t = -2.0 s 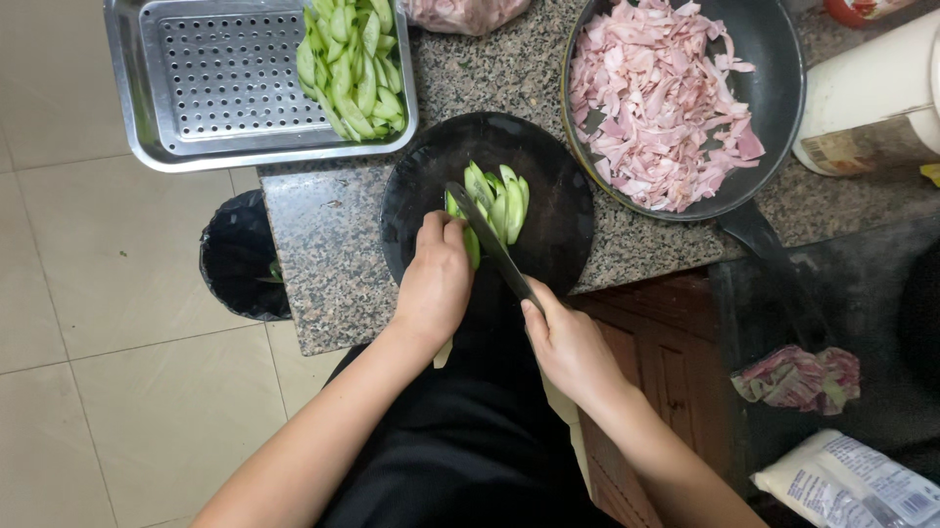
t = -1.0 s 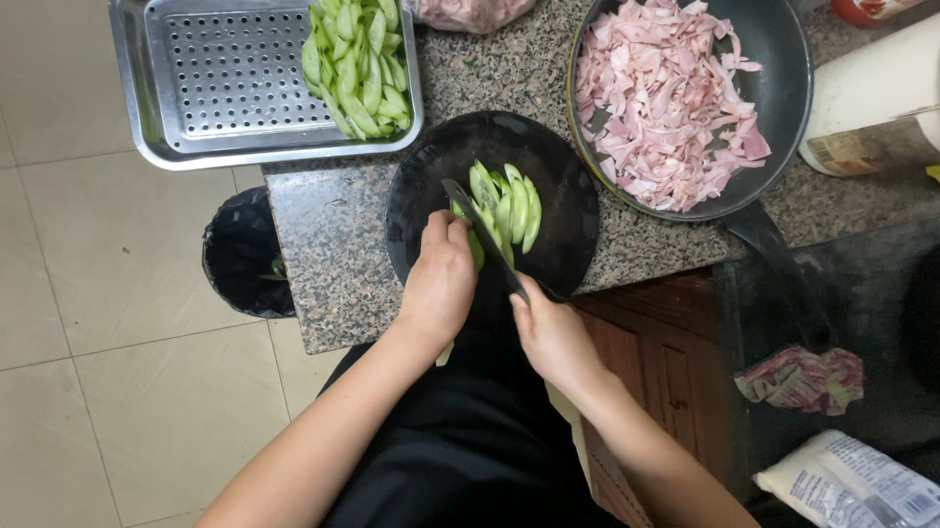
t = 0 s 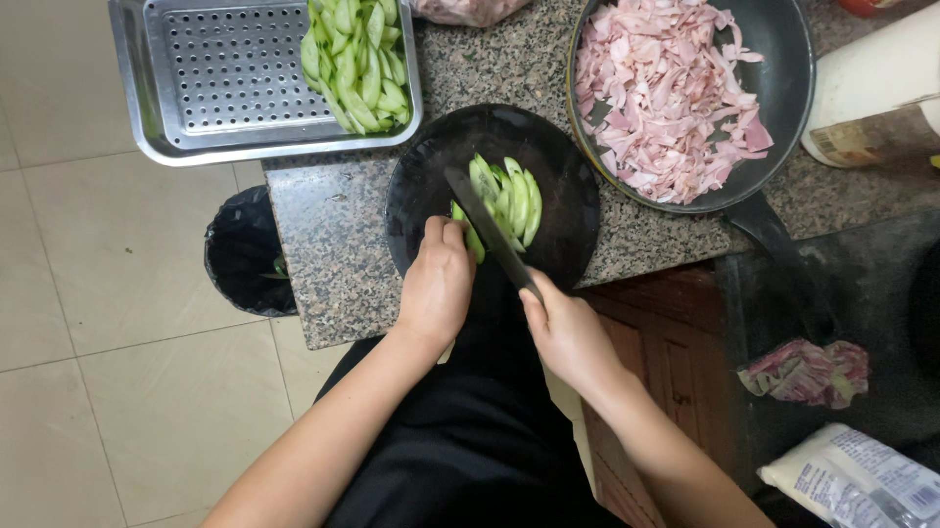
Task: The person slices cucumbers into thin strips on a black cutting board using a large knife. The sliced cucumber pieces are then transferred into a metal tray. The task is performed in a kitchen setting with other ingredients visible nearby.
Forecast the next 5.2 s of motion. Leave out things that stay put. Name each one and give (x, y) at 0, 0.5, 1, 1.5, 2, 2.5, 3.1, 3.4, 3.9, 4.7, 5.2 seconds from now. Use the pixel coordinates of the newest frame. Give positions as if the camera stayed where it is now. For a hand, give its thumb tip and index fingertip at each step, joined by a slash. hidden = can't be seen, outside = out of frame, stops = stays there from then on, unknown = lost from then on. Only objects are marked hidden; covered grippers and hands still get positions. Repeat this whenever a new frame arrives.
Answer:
large kitchen knife: (492, 235) (484, 238) (488, 253) (489, 256) (483, 239) (474, 246) (507, 250) (494, 264) (531, 281) (530, 283) (520, 279)
left hand: (468, 253)/(459, 231) (471, 251)/(459, 231) (468, 250)/(462, 241) (470, 257)/(463, 249) (465, 253)/(462, 251) (466, 255)/(461, 252) (482, 254)/(480, 244) (476, 239)/(473, 234) (419, 176)/(412, 144) (556, 220)/(534, 171) (517, 203)/(511, 174)
right hand: (525, 295)/(516, 273) (510, 289)/(505, 268) (516, 307)/(509, 286) (523, 307)/(515, 287) (516, 289)/(509, 272) (501, 298)/(499, 281) (528, 297)/(528, 259) (508, 313)/(513, 272) (574, 364)/(564, 346) (532, 307)/(524, 293) (512, 303)/(503, 303)

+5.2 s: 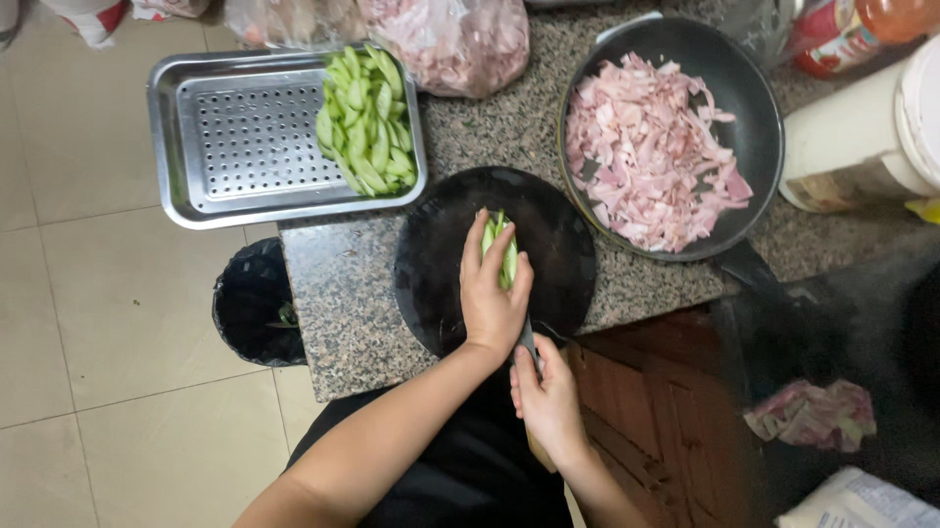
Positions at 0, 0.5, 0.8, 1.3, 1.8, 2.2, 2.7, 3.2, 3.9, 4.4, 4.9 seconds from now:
large kitchen knife: (524, 326) (412, 217) (381, 163) (399, 156) (402, 163) (402, 164) (416, 163) (404, 163) (397, 160) (395, 163) (484, 173)
bunch of cucumber slices: (501, 249) (341, 119) (313, 77) (299, 58) (289, 65) (279, 55) (292, 54) (283, 39) (255, 21) stops
left hand: (519, 255)/(512, 229) (379, 127)/(359, 88) (320, 76)/(299, 33) (323, 81)/(297, 43) (294, 96)/(277, 75) (302, 94)/(284, 56) (364, 80)/(305, 58) (317, 75)/(301, 49) (285, 137)/(281, 124) (360, 110)/(357, 80) (360, 114)/(354, 86)
right hand: (518, 349)/(509, 350) (415, 244)/(409, 244) (398, 204)/(405, 197) (410, 206)/(414, 196) (416, 215)/(418, 207) (417, 219)/(421, 207) (427, 217)/(433, 202) (415, 226)/(422, 202) (408, 223)/(417, 197) (401, 216)/(408, 191) (496, 240)/(496, 217)

